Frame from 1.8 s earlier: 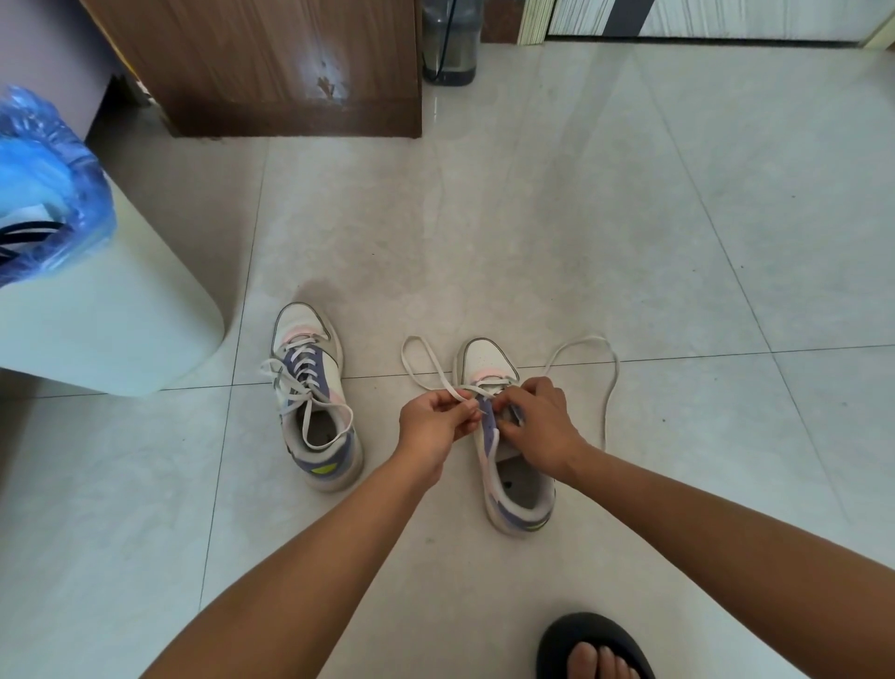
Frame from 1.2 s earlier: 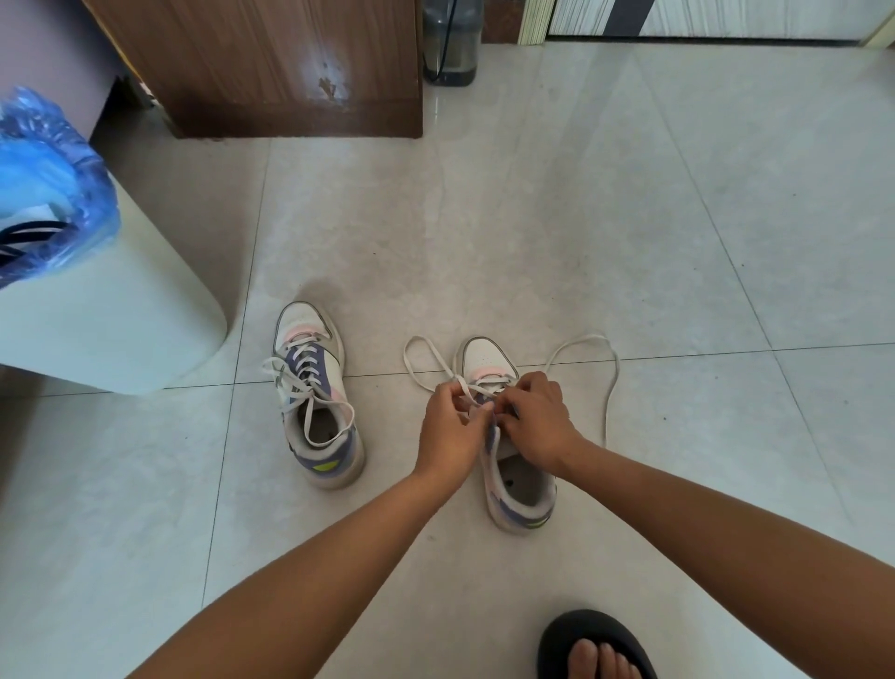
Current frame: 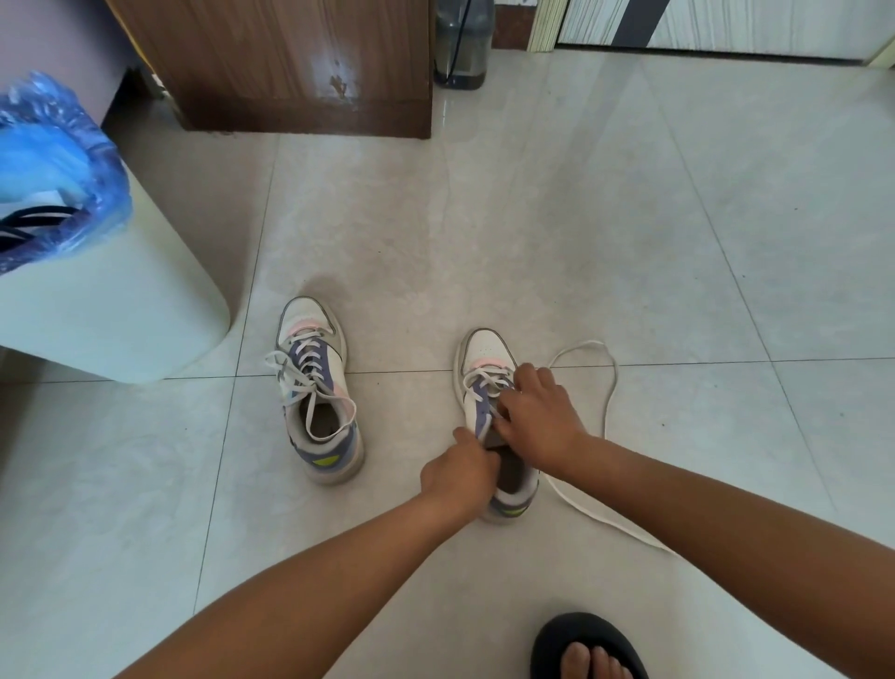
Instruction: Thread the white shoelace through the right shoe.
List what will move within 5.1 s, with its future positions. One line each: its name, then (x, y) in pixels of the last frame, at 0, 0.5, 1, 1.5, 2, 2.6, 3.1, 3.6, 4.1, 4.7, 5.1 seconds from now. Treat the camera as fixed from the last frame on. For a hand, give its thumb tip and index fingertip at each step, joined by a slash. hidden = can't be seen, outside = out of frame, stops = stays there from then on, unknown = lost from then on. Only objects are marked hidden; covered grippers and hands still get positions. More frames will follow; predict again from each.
white and purple sneaker: (495, 423) (491, 434) (492, 445) (494, 452) (497, 459) (492, 471) (484, 461) (490, 456) (490, 456) (466, 437) (466, 438)
white shoelace: (494, 384) (495, 410) (501, 414) (505, 419) (506, 425) (512, 441) (492, 423) (501, 423) (500, 428) (472, 409) (468, 408)
left hand: (484, 446)/(470, 446) (480, 455)/(465, 455) (493, 404)/(485, 411) (483, 415)/(471, 421) (495, 428)/(482, 437) (492, 431)/(490, 435) (479, 429)/(474, 426) (472, 479)/(448, 426) (466, 485)/(435, 437) (450, 473)/(421, 453) (444, 470)/(428, 467)
right hand: (504, 417)/(510, 405) (516, 482)/(516, 473) (507, 414)/(530, 401) (502, 420)/(522, 405) (507, 430)/(525, 416) (501, 451)/(524, 432) (494, 439)/(506, 438) (499, 448)/(504, 444) (521, 444)/(516, 419) (635, 386)/(617, 372) (724, 391)/(713, 380)

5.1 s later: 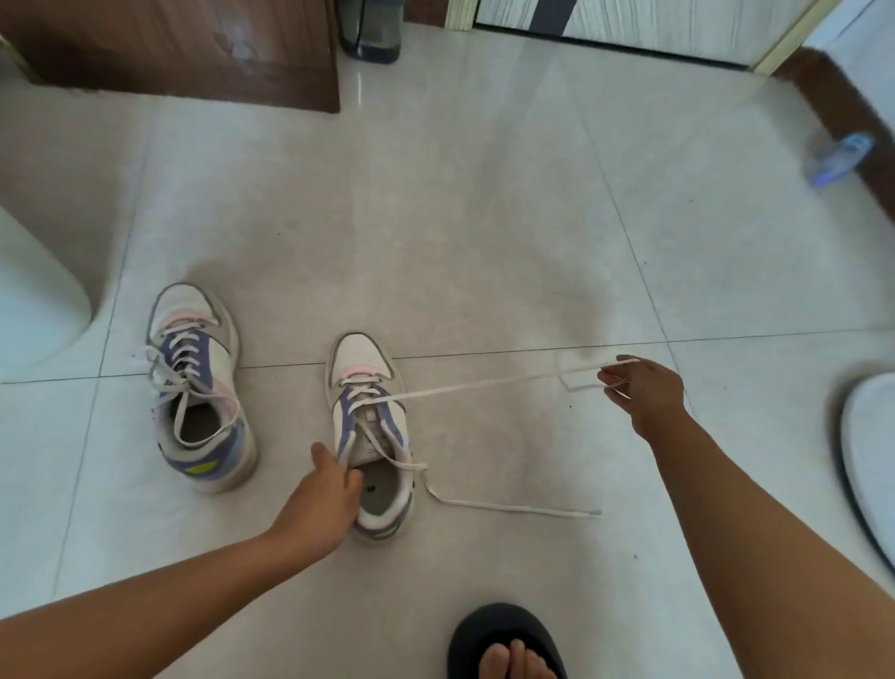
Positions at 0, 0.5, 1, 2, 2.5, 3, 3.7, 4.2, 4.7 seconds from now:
left hand: (346, 468)/(331, 466) (346, 463)/(334, 470) (350, 466)/(339, 467) (350, 467)/(338, 474) (344, 468)/(334, 476) (365, 457)/(324, 421) (366, 404)/(371, 410) (369, 402)/(373, 403) (369, 402)/(376, 399)
right hand: (621, 372)/(611, 362) (683, 405)/(675, 396) (441, 416)/(436, 393) (625, 370)/(610, 366) (646, 365)/(650, 384) (552, 422)/(554, 418) (393, 377)/(403, 361) (391, 387)/(398, 372) (388, 386)/(398, 369)

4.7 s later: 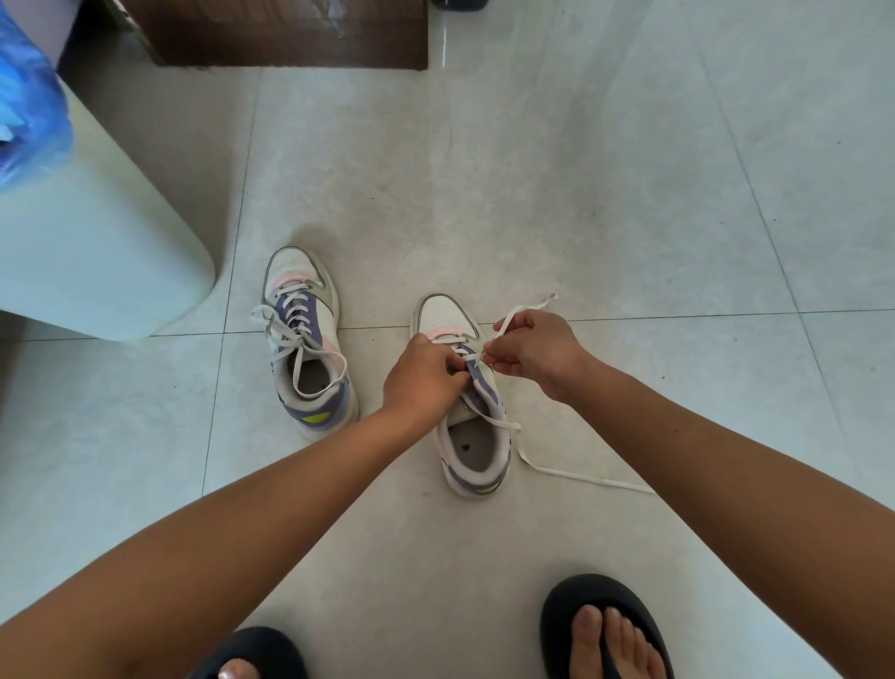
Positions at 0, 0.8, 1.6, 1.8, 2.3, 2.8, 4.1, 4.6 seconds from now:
left hand: (465, 365)/(471, 363) (465, 365)/(470, 362) (466, 365)/(473, 365) (465, 364)/(472, 364) (467, 363)/(471, 362) (464, 364)/(469, 363) (473, 360)/(463, 353) (457, 417)/(448, 419)
right hand: (485, 349)/(495, 333) (487, 361)/(496, 340) (495, 359)/(494, 348) (498, 362)/(498, 349) (483, 362)/(486, 349) (482, 367)/(487, 352) (481, 391)/(501, 377) (494, 388)/(514, 374)

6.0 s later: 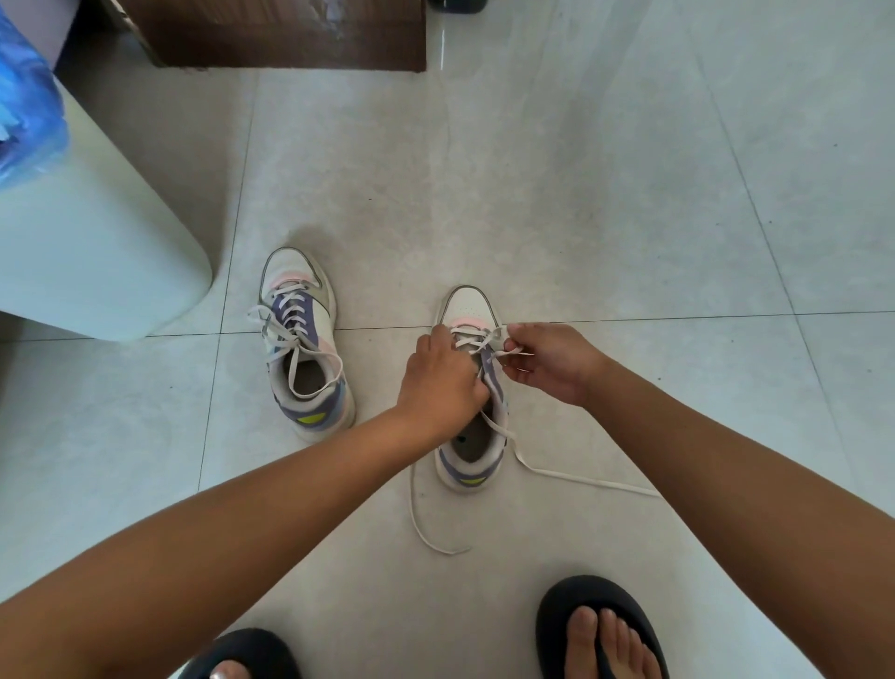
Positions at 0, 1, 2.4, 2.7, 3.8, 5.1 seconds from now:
white shoelace: (489, 353) (483, 369) (474, 386) (472, 384) (474, 384) (480, 393)
left hand: (472, 373)/(459, 372) (467, 393)/(465, 404) (458, 403)/(445, 424) (456, 403)/(442, 419) (455, 404)/(442, 421) (413, 484)/(400, 494)
right hand: (506, 331)/(503, 333) (491, 369)/(501, 377) (471, 399)/(495, 391) (495, 371)/(501, 380) (495, 365)/(495, 363) (490, 387)/(508, 365)

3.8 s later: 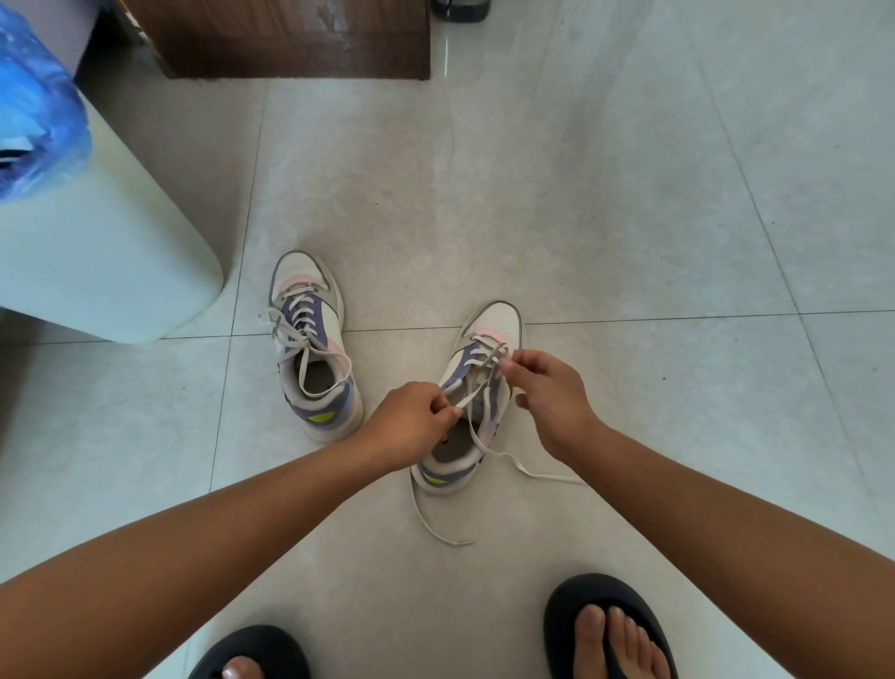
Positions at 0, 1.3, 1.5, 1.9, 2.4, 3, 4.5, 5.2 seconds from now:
white and purple sneaker: (471, 396) (480, 390) (485, 390) (485, 389) (499, 390) (501, 399) stops
white shoelace: (480, 382) (487, 389) (490, 384) (487, 377) (505, 372) (517, 374) (488, 360) (498, 341)
left hand: (461, 402)/(449, 419) (422, 477)/(409, 488) (427, 474)/(410, 493) (439, 402)/(435, 423) (405, 376)/(390, 393) (508, 373)/(493, 360) (440, 344)/(441, 370) (161, 225)/(226, 249)
right hand: (500, 364)/(500, 361) (496, 386)/(513, 364) (501, 385)/(508, 373) (486, 416)/(495, 406) (593, 366)/(593, 377) (520, 379)/(539, 398) (496, 351)/(496, 358) (537, 351)/(547, 365)

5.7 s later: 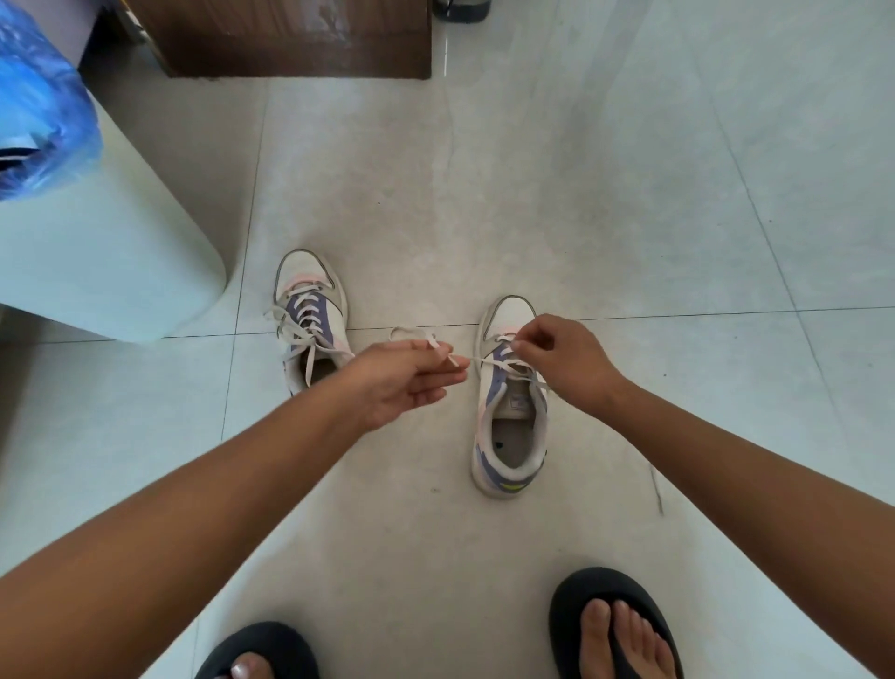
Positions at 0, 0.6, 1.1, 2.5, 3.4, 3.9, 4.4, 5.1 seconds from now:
white and purple sneaker: (509, 396) (513, 394) (514, 393) (503, 377) (503, 377) (509, 378) (500, 378) (488, 381)
left hand: (450, 352)/(454, 353) (490, 363)/(488, 377) (480, 368)/(478, 379) (477, 403)/(467, 407) (477, 397)/(467, 404) (492, 378)/(467, 381) (484, 385)/(467, 396) (466, 382)/(450, 402)
right hand: (514, 343)/(514, 347) (509, 381)/(504, 378) (508, 379)/(503, 376) (552, 432)/(553, 413) (511, 527)/(515, 526) (546, 389)/(541, 370) (559, 372)/(575, 372) (721, 347)/(716, 357)

